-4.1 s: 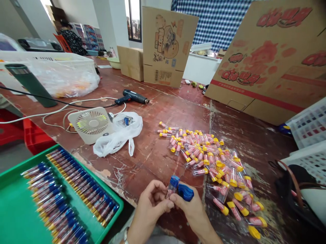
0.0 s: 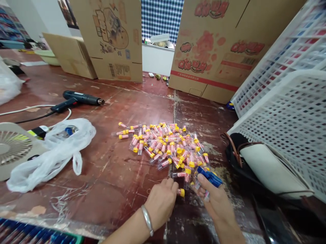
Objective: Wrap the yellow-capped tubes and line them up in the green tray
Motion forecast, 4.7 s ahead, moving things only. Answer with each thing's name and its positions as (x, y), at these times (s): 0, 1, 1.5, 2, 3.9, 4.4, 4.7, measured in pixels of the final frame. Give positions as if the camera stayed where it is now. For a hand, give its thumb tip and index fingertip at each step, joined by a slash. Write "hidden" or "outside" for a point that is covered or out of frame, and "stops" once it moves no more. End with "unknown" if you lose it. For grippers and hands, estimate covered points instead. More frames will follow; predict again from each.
stack of blue wrapper sleeves: (209, 180) (158, 182) (146, 193) (138, 196) hidden (136, 202) (152, 192)
yellow-capped pink tube: (178, 192) (133, 202) (132, 197) (127, 196) outside hidden hidden
left hand: (172, 195)/(176, 193) (134, 209)/(132, 201) (130, 209)/(126, 198) (120, 207)/(121, 200) outside (101, 227)/(100, 224) (145, 207)/(142, 215)
right hand: (197, 175)/(204, 182) (146, 176)/(155, 186) (129, 198)/(133, 197) (120, 202)/(123, 198) unknown

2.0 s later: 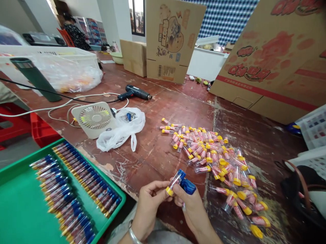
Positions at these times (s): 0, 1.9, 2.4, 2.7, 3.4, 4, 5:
stack of blue wrapper sleeves: (188, 187) hidden (185, 192) (200, 190) (294, 217) (226, 187) (200, 182)
yellow-capped pink tube: (175, 183) (56, 214) hidden hidden hidden hidden hidden
yellow-capped pink tube: (230, 201) (230, 201) (230, 201) (230, 201) (234, 199) (193, 194) (181, 188)
left hand: (174, 190)/(172, 185) (48, 219)/(35, 223) (158, 198)/(155, 195) (191, 199)/(187, 206) (238, 206)/(237, 202) (198, 199)/(197, 195) (186, 198)/(182, 185)

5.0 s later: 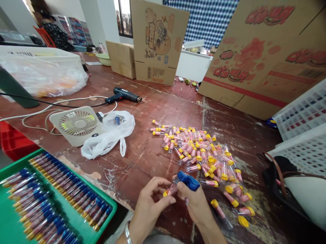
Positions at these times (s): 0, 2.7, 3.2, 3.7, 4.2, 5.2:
stack of blue wrapper sleeves: (188, 182) (167, 193) (186, 191) (214, 193) (262, 202) (217, 189)
yellow-capped pink tube: (220, 211) (220, 211) (220, 211) (220, 211) (220, 211) (181, 197)
left hand: (175, 199)/(172, 187) (73, 217)/(74, 212) (179, 197)/(174, 209) (202, 191)/(197, 198) (227, 199)/(229, 201) (189, 207)/(186, 199)
right hand: (177, 183)/(175, 181) (158, 192)/(160, 187) (180, 191)/(179, 190) (207, 191)/(204, 191) (248, 194)/(250, 206) (207, 181)/(211, 194)

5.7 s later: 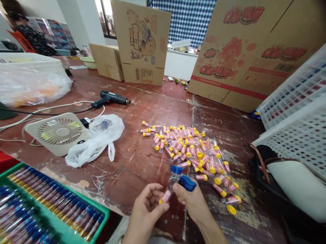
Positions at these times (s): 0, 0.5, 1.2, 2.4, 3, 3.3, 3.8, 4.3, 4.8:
stack of blue wrapper sleeves: (187, 184) (180, 182) (164, 188) (151, 192) (149, 197) (157, 194) (186, 184) (232, 191) (231, 189)
yellow-capped pink tube: (167, 195) (166, 187) (154, 186) outside hidden hidden hidden hidden hidden
yellow-capped pink tube: (201, 178) (201, 178) (201, 178) (201, 178) (201, 178) (201, 178) (201, 178) (199, 176) (184, 178)
left hand: (169, 203)/(164, 190) (161, 205)/(161, 186) (146, 195)/(145, 193) outside outside/(45, 243) (151, 213)/(144, 209) (161, 183)/(160, 192) (200, 180)/(201, 183) (192, 183)/(194, 180)
right hand: (173, 185)/(179, 190) (166, 184)/(162, 181) (148, 189)/(146, 187) (139, 200)/(144, 194) (140, 198)/(141, 200) (148, 195)/(152, 195) (178, 181)/(176, 181) (220, 186)/(220, 191) (217, 182)/(220, 190)

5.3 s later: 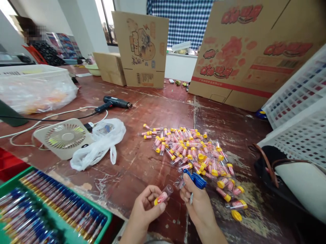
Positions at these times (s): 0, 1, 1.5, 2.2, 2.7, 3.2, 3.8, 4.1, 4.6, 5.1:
stack of blue wrapper sleeves: (195, 180) (171, 189) (170, 186) (163, 189) (157, 195) (148, 197) (149, 198) (164, 192) (219, 184) (199, 180)
yellow-capped pink tube: (163, 197) (160, 190) (159, 189) (155, 186) (153, 190) outside hidden hidden hidden hidden
yellow-capped pink tube: (185, 167) (185, 167) (185, 167) (185, 167) (185, 167) (185, 167) (185, 167) (185, 167) (187, 166) (162, 190)
left hand: (167, 203)/(162, 196) (158, 201)/(151, 189) (149, 196)/(151, 188) (145, 193)/(144, 191) (129, 210)/(131, 204) outside (76, 241)/(78, 239) (156, 205)/(155, 213) (188, 170)/(189, 169) (167, 195)/(163, 188)
right hand: (184, 175)/(191, 184) (156, 193)/(159, 194) (156, 188)/(160, 196) (148, 190)/(151, 194) (139, 201)/(146, 203) (133, 201)/(140, 197) (140, 200)/(143, 195) (156, 193)/(159, 194) (206, 179)/(213, 186) (189, 176)/(194, 185)

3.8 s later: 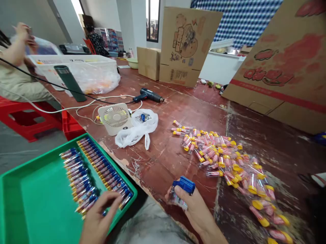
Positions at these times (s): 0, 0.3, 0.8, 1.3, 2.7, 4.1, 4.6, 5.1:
stack of blue wrapper sleeves: (184, 188) (199, 189) (267, 201) (240, 189) (198, 184) (183, 187) (190, 187) (199, 187)
yellow-capped pink tube: (214, 174) (214, 174) (216, 172) (195, 186) (183, 182) (91, 211) (87, 211) hidden
left hand: (122, 199)/(121, 199) (195, 197)/(191, 204) (219, 176)/(220, 175) (204, 192)/(198, 184) (182, 187)/(180, 181) (92, 213)/(92, 209) (83, 220)/(85, 216) (167, 192)/(166, 189)
right hand: (177, 187)/(176, 184) (192, 186)/(191, 189) (251, 191)/(255, 201) (230, 182)/(232, 192) (184, 182)/(180, 178) (173, 186)/(172, 183) unknown

